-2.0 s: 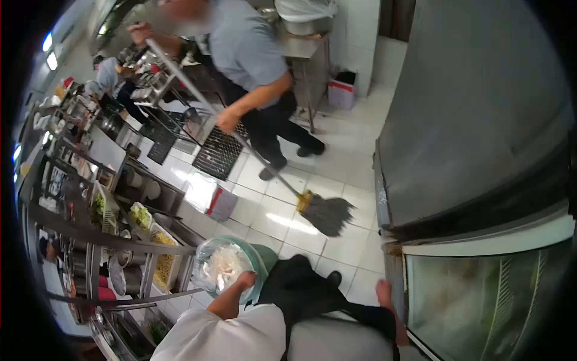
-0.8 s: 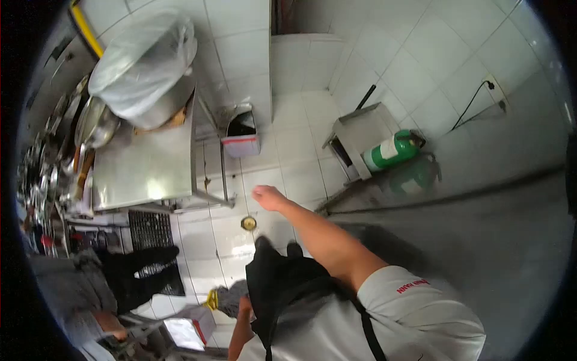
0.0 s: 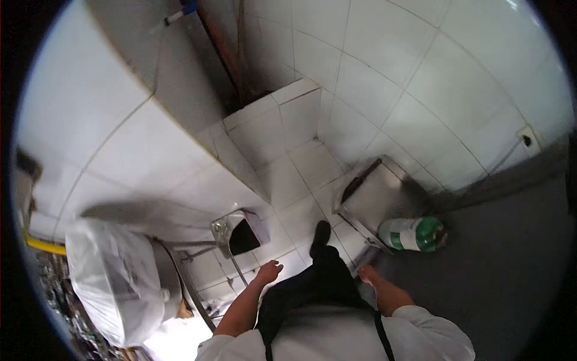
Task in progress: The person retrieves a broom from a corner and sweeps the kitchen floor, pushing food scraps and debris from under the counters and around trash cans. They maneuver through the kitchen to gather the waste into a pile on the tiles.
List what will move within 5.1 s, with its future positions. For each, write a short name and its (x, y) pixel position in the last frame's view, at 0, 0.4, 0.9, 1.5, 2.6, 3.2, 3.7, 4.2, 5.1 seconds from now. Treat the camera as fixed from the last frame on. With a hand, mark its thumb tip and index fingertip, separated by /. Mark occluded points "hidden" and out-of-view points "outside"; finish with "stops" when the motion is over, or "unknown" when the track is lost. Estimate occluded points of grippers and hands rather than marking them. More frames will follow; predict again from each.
wooden-handled broom with black bristles: (219, 47) (219, 47) (219, 47) (219, 47) (219, 47) (207, 32) outside outside (432, 244)
thin wooden pole: (241, 41) (241, 41) (240, 46) (236, 40) (187, 60) (227, 108) (227, 108) (227, 108) hidden
left hand: (284, 266)/(278, 261) (280, 177)/(274, 175) (247, 80)/(241, 79) (233, 56)/(229, 57) (218, 69)/(213, 73) (228, 28)/(230, 33) outside unknown
right hand: (360, 269)/(360, 265) (343, 192)/(342, 194) (348, 168)/(348, 173) (332, 133)/(333, 139) (329, 126)/(331, 134) (328, 130)/(329, 136) (341, 154)/(341, 158) (354, 203)/(353, 203) (323, 270)/(319, 272)

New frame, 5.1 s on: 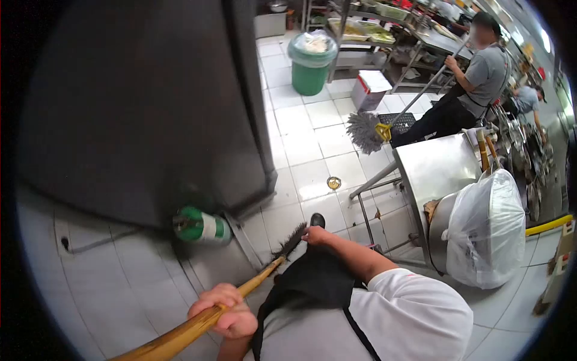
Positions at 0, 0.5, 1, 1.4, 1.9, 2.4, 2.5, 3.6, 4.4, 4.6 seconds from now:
wooden-handled broom with black bristles: (236, 296) (334, 55) outside outside outside outside outside outside outside outside
left hand: (226, 324)/(209, 298) (358, 69)/(346, 66) (312, 8)/(310, 14) outside/(286, 0) outside (281, 3)/(279, 6) (281, 5)/(280, 8) outside outside outside
right hand: (302, 238)/(305, 235) (333, 144)/(332, 148) (363, 124)/(363, 127) (352, 136)/(351, 141) (315, 30)/(314, 34) outside outside outside outside outside

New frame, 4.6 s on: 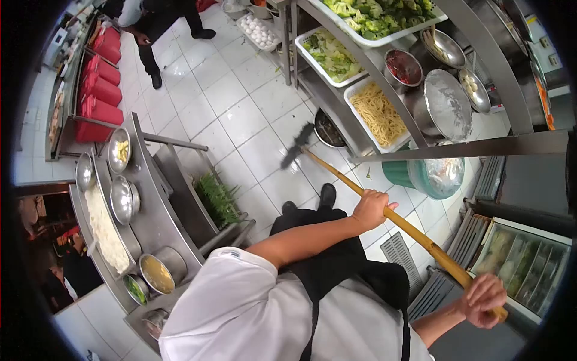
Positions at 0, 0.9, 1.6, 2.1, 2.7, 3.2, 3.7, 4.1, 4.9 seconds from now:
wooden-handled broom with black bristles: (397, 219) (360, 153) (264, 90) (210, 53) (221, 65) (264, 73) (303, 101) (301, 71) (199, 4)
left hand: (394, 204)/(382, 206) (359, 159)/(350, 158) (291, 113)/(286, 114) (233, 70)/(230, 73) (237, 77)/(232, 81) (289, 91)/(285, 95) (314, 120)/(311, 121) (304, 93)/(309, 94) (223, 22)/(223, 22)
right hand: (493, 311)/(481, 304) (478, 205)/(465, 210) (361, 104)/(363, 101) (215, 20)/(223, 32) (251, 32)/(251, 44) (328, 25)/(322, 49) (398, 117)/(387, 127) (392, 59)/(379, 69) outside

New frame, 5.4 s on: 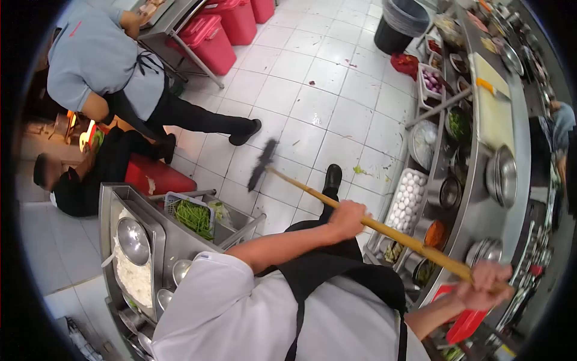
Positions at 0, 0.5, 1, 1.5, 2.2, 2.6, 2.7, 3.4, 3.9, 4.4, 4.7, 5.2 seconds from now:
wooden-handled broom with black bristles: (374, 226) (382, 62) (302, 47) (211, 59) (236, 2) (197, 75) (200, 69) (219, 6) (218, 43) outside outside (288, 5)
left hand: (369, 216)/(358, 218) (372, 92)/(371, 93) (292, 84)/(290, 84) (213, 78)/(210, 84) (264, 16)/(262, 15) (197, 96)/(195, 102) (201, 92)/(198, 99) (250, 13)/(248, 18) (228, 79)/(225, 88) (294, 5)/(294, 12) (302, 14)/(295, 20) (288, 47)/(285, 55)
right hand: (506, 289)/(497, 278) (434, 1)/(438, 11) outside (221, 21)/(223, 23) outside (209, 36)/(211, 36) (203, 31)/(205, 31) outside outside outside outside outside

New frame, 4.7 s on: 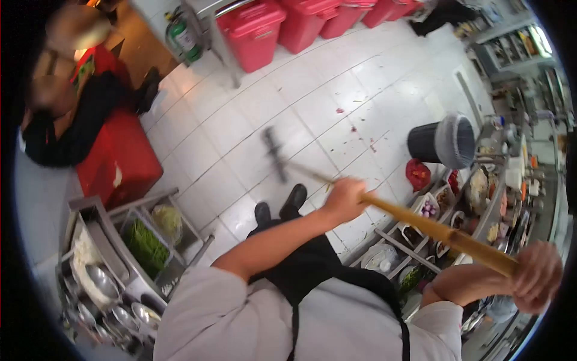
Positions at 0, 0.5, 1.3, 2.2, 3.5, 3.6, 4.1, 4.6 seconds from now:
wooden-handled broom with black bristles: (397, 212) (366, 208) (427, 88) (447, 43) (490, 56) (486, 48) (456, 22) (473, 23)
left hand: (372, 194)/(357, 196) (325, 187)/(316, 193) (389, 99)/(386, 98) (421, 66)/(419, 63) (471, 77)/(471, 77) (470, 66)/(470, 66) (438, 25)/(437, 24) (464, 42)/(463, 41)
right hand: (544, 281)/(536, 283) (458, 249)/(454, 256) (500, 90)/(498, 98) (496, 27)/(495, 32) (525, 42)/(525, 47) (527, 43)/(526, 47) (481, 20)/(479, 21) (499, 10)/(498, 11)

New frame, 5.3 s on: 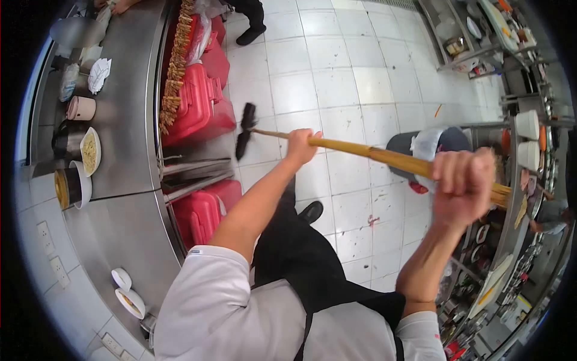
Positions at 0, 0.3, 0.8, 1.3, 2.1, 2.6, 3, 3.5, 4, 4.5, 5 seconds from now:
wooden-handled broom with black bristles: (356, 149) (444, 223) (461, 184) outside outside outside outside hidden hidden outside outside
left hand: (324, 134)/(313, 142) (413, 204)/(410, 204) (407, 154)/(404, 154) (393, 31)/(391, 30) outside outside outside outside outside outside outside
right hand: (484, 160)/(476, 176) (542, 270)/(531, 278) unknown

